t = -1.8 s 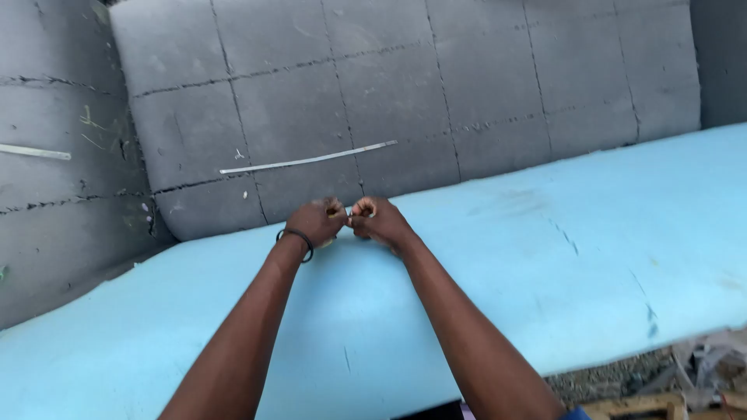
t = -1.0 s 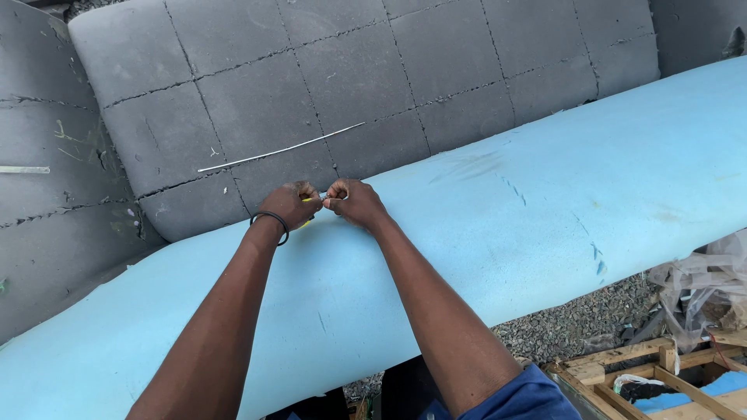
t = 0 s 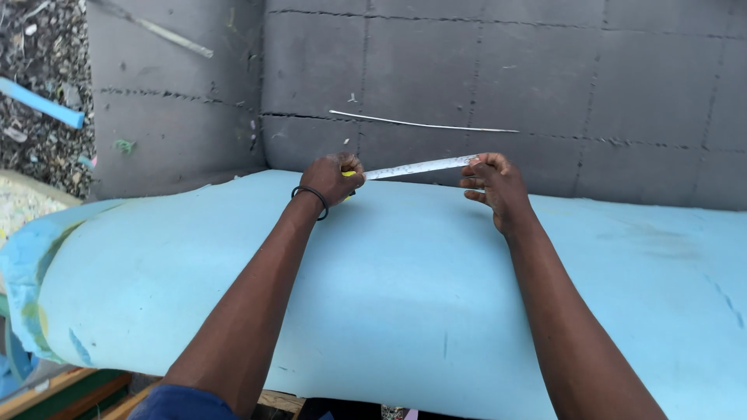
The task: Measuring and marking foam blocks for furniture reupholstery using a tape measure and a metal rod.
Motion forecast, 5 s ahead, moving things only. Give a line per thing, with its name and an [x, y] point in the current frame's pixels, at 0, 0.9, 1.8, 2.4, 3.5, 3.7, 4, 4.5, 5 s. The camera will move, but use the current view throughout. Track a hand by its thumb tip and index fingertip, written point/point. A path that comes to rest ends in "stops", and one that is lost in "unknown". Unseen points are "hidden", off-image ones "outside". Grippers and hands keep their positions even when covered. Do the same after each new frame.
yellow tape measure: [348, 183] [270, 172] [280, 186] [278, 202] [283, 304] [297, 301] [314, 306] [345, 311] [348, 297]
thin metal hacksaw blade: [155, 29] [185, 38] [437, 95] [377, 91] [360, 109] [367, 143] [459, 217] [470, 217] [478, 200]
left hand: [365, 180]/[363, 177] [267, 161]/[273, 163] [271, 159]/[272, 162] [277, 169]/[280, 174] [293, 273]/[290, 284] [302, 263]/[299, 276] [321, 267]/[307, 282] [351, 268]/[335, 284] [357, 266]/[353, 277]
right hand: [470, 164]/[473, 162] [207, 49]/[217, 35] [463, 46]/[467, 54] [399, 113]/[396, 103] [361, 119]/[368, 140] [353, 148]/[373, 136] [438, 221]/[460, 229] [448, 210]/[461, 223] [461, 193]/[465, 198]

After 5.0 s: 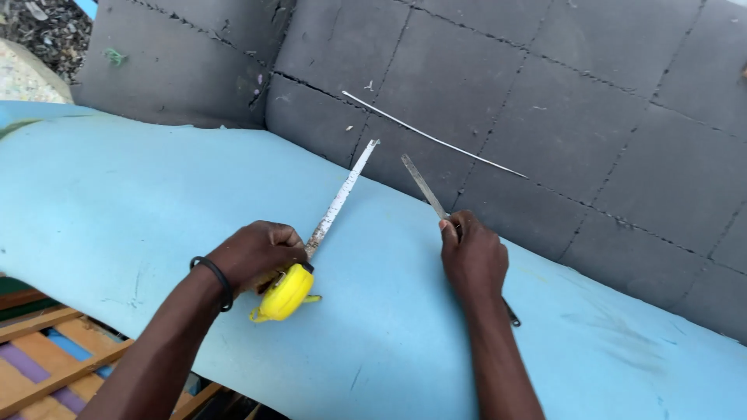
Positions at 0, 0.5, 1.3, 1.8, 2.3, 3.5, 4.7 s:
yellow tape measure: [286, 293] [280, 290] [263, 247] [267, 246] [274, 240] [284, 242] [289, 245]
thin metal hacksaw blade: [460, 237] [447, 226] [449, 164] [442, 170] [433, 168] [427, 164] [421, 167]
left hand: [307, 264]/[301, 273] [290, 244]/[282, 254] [277, 208]/[267, 216] [280, 208]/[271, 217] [284, 207]/[276, 216] [292, 206]/[281, 215] [299, 210]/[287, 221]
right hand: [447, 223]/[450, 230] [439, 217]/[438, 223] [445, 162]/[441, 159] [434, 167]/[429, 159] [421, 165]/[406, 161] [381, 168]/[371, 172] [377, 172]/[369, 179]

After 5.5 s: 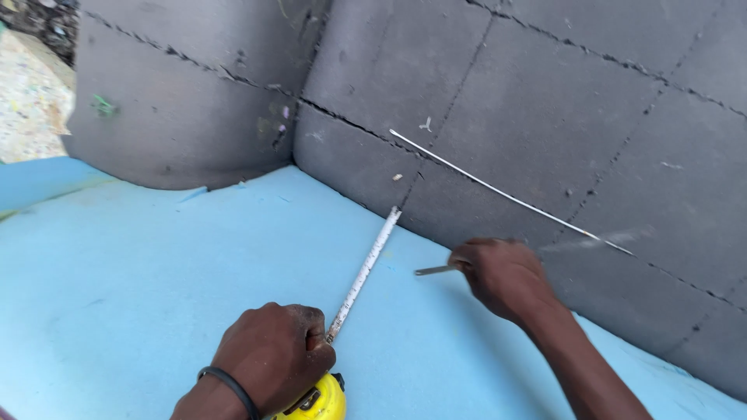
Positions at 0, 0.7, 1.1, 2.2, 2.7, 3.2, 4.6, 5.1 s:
yellow tape measure: [315, 402] [249, 388] [424, 377] outside outside outside outside outside
thin metal hacksaw blade: [525, 252] [550, 277] outside outside outside outside outside outside
left hand: [317, 342]/[304, 361] [264, 324]/[255, 344] outside outside outside outside outside outside
right hand: [468, 264]/[453, 266] [490, 258]/[483, 254] outside outside outside outside outside outside/[743, 418]

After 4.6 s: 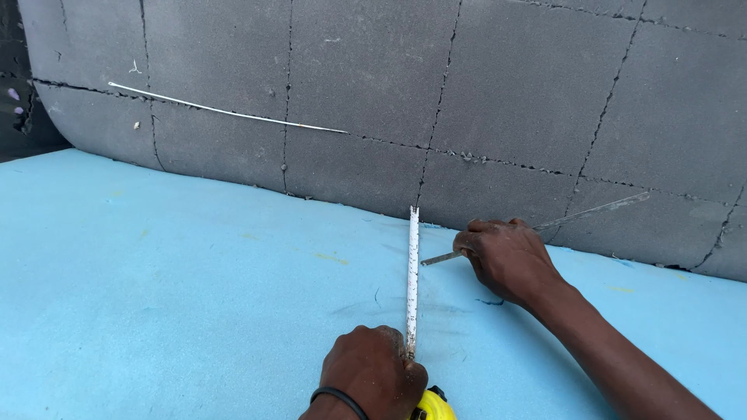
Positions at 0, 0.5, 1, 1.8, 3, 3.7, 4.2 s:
yellow tape measure: [433, 407] [405, 408] outside outside outside outside outside
thin metal hacksaw blade: [535, 229] [513, 220] outside outside outside outside outside
left hand: [414, 363]/[397, 366] [395, 361]/[376, 383] [394, 371]/[374, 392] outside outside outside outside
right hand: [466, 246]/[463, 253] [452, 242]/[445, 247] [711, 368]/[690, 355] outside outside outside outside

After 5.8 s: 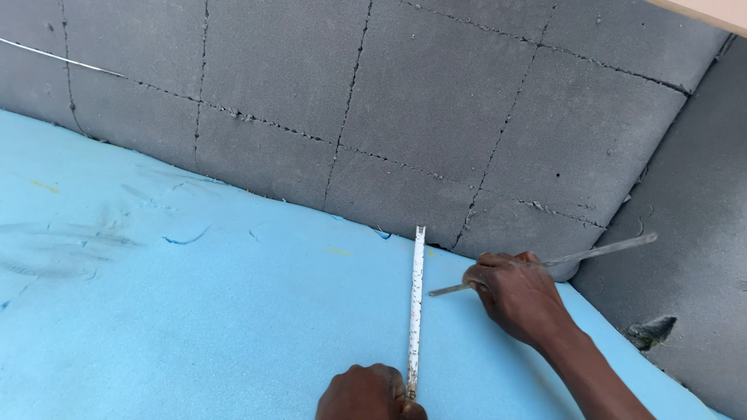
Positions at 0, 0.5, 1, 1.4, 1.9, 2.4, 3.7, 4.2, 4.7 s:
yellow tape measure: [414, 356] [321, 329] [175, 375] [68, 410] outside outside outside [11, 346] [20, 343]
thin metal hacksaw blade: [543, 265] [539, 268] [502, 317] [484, 301] [485, 301] [477, 289] [241, 221] [194, 210] [190, 209]
left hand: [410, 410]/[394, 410] [297, 411]/[297, 409] unknown
right hand: [480, 282]/[470, 286] [479, 284]/[467, 285] [450, 298]/[444, 289] [444, 275]/[444, 268] [439, 274]/[440, 266] [437, 267]/[439, 261] [187, 209]/[195, 202] [146, 195]/[152, 203] [142, 198]/[150, 205]

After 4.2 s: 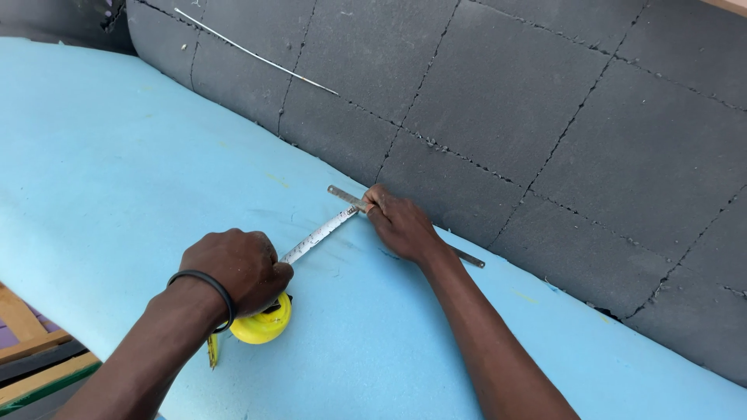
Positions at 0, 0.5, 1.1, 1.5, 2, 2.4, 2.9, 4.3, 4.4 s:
yellow tape measure: [261, 318] [265, 317] [215, 376] [215, 390] [226, 394] [236, 393] [238, 395] [193, 395] [189, 396]
thin metal hacksaw blade: [405, 226] [400, 224] [397, 223] [397, 222] [394, 218] [419, 245] [390, 331] [394, 364] [374, 343]
left hand: [280, 268]/[268, 275] [280, 266]/[270, 274] [231, 305]/[220, 326] [230, 316]/[216, 338] [236, 319]/[223, 340] [236, 322]/[223, 347] [238, 321]/[224, 347] [183, 326]/[184, 359] [176, 328]/[180, 360]
right hand: [370, 205]/[367, 213] [364, 207]/[363, 213] [364, 212]/[363, 218] [365, 211]/[365, 218] [364, 204]/[366, 211] [352, 231]/[356, 227] [298, 321]/[290, 313] [303, 343]/[275, 321] [287, 330]/[261, 314]

